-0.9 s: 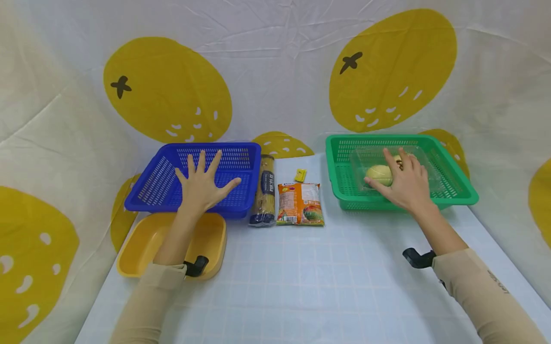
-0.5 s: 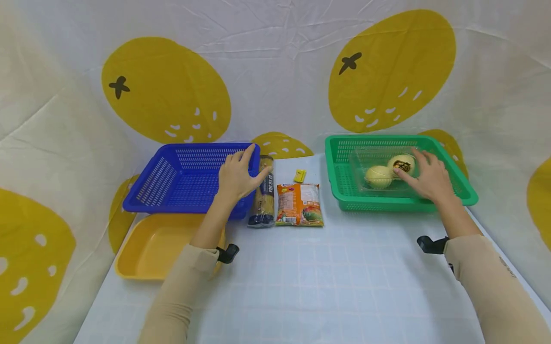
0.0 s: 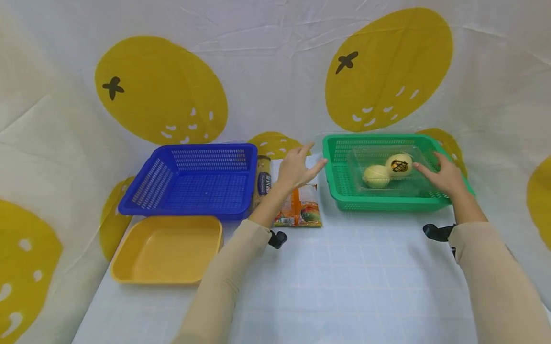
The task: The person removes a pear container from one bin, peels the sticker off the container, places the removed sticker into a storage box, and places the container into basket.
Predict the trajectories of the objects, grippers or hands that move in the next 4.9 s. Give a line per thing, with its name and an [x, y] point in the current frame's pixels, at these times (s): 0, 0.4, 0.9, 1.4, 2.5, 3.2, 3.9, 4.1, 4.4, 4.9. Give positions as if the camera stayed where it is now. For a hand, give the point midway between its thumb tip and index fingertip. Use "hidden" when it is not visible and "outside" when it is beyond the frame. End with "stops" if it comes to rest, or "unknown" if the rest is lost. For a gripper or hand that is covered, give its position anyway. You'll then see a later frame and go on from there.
clear plastic container with two pears: [390, 169] [390, 169] [393, 168] [394, 164] [371, 170] [322, 198] [287, 242] [287, 252] [291, 261] [292, 265]
round black and gold sticker: [399, 165] [399, 165] [399, 167] [403, 161] [379, 166] [330, 199] [294, 242] [294, 252] [297, 261] [298, 263]
left hand: [319, 151] [346, 151] [364, 167] [362, 161] [328, 176] [275, 209] [236, 255] [237, 266] [241, 278] [244, 279]
right hand: [430, 157] [431, 163] [433, 166] [435, 165] [420, 175] [369, 211] [332, 253] [332, 262] [336, 270] [337, 270]

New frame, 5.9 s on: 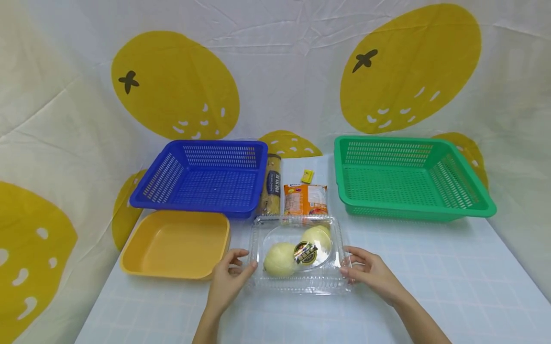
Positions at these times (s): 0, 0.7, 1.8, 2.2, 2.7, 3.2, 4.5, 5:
round black and gold sticker: [305, 253] [305, 253] [306, 255] [306, 255] [301, 260] [266, 250] [169, 252] [177, 247]
left hand: [251, 260] [289, 246] [301, 246] [299, 246] [299, 247] [262, 239] [165, 243] [170, 237]

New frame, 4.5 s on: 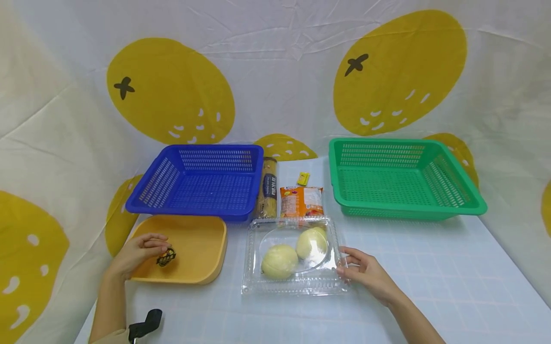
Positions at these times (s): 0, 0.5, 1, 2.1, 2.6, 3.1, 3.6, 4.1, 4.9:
round black and gold sticker: [166, 256] [173, 251] stops
left hand: [162, 247] [167, 241] [168, 242] [165, 234] [171, 238] [174, 240] [174, 245] [169, 239] [230, 258]

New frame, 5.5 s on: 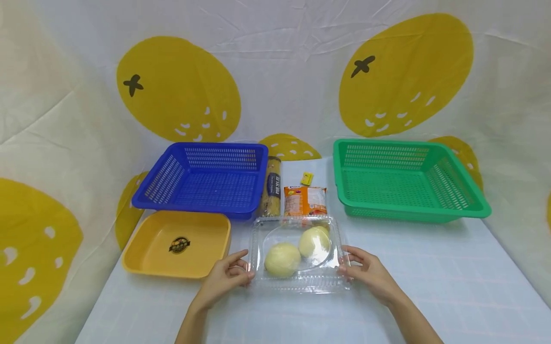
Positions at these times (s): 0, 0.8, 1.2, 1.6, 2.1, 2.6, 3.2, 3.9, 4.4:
clear plastic container with two pears: [298, 254] [292, 253] [285, 242] [278, 220] [260, 192] [241, 171] [218, 160] [210, 166] [207, 174]
left hand: [248, 266] [237, 263] [227, 248] [220, 225] [208, 195] [191, 171] [171, 159] [166, 165] [164, 173]
right hand: [342, 260] [342, 261] [338, 253] [329, 234] [305, 202] [279, 174] [250, 160] [238, 169] [235, 180]

